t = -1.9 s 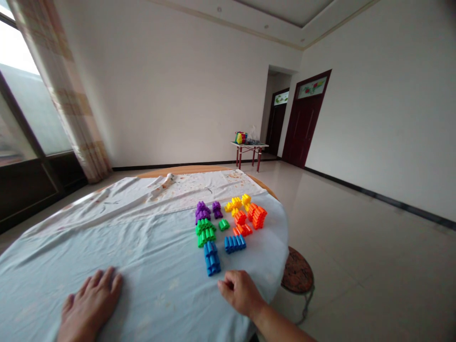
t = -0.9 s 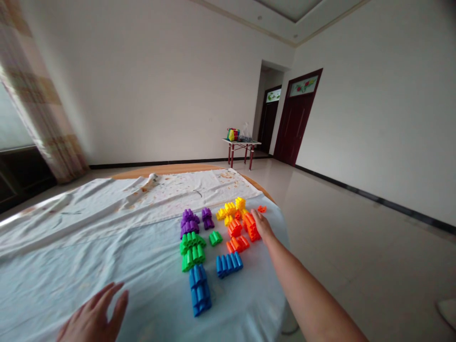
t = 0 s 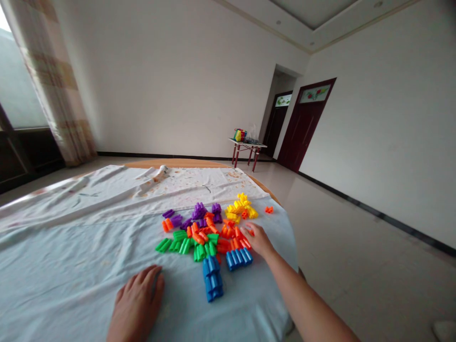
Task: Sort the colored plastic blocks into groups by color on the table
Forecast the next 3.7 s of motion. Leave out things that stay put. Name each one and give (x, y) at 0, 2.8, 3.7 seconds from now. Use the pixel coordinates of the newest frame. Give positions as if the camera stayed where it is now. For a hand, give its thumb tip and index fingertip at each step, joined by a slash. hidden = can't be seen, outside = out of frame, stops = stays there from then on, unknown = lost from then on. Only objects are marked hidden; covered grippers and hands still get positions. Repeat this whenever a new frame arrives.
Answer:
orange plastic blocks: (217, 235) (202, 240) hidden
yellow plastic blocks: (242, 208) (219, 217) (208, 211)
left hand: (161, 277)/(162, 268) (261, 227)/(261, 217) unknown

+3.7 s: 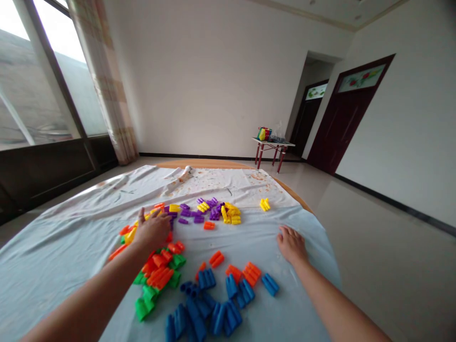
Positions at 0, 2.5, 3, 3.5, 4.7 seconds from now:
yellow plastic blocks: (230, 214) (230, 214) (230, 214) (227, 217) (153, 248)
right hand: (281, 236)/(281, 229) (261, 203)/(259, 201) (249, 202)/(249, 197) (235, 204)/(235, 199) (170, 198)/(175, 195)

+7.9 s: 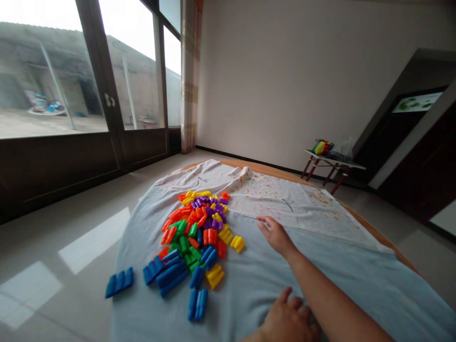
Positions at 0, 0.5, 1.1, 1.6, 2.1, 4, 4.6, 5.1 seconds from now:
left hand: outside/(318, 335) (145, 274)/(146, 254) (181, 237)/(176, 222) (251, 301)/(246, 273) (259, 263)/(246, 247) unknown
right hand: (259, 223)/(256, 219) (282, 265)/(276, 260) (282, 264)/(275, 262) (287, 267)/(282, 260) (305, 290)/(299, 278) (326, 275)/(314, 272) (325, 275)/(313, 272) (320, 280)/(310, 274)

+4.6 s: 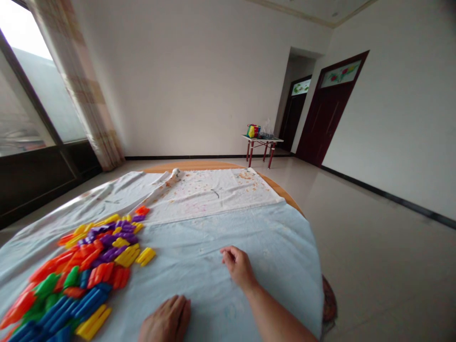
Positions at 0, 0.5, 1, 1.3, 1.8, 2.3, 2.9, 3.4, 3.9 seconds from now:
green plastic blocks: (50, 290) (50, 290) (50, 290) (50, 290) (50, 290) (50, 290) (50, 290) (47, 294) (94, 290)
blue plastic blocks: (61, 318) (61, 318) (61, 318) (61, 318) (61, 318) (61, 318) (61, 318) outside (83, 332)
right hand: (224, 252)/(220, 253) (225, 257)/(220, 255) (226, 253)/(220, 252) (229, 256)/(228, 245) (233, 255)/(236, 244) (234, 255)/(237, 245) (71, 322)/(67, 307) outside (128, 283)/(130, 271)

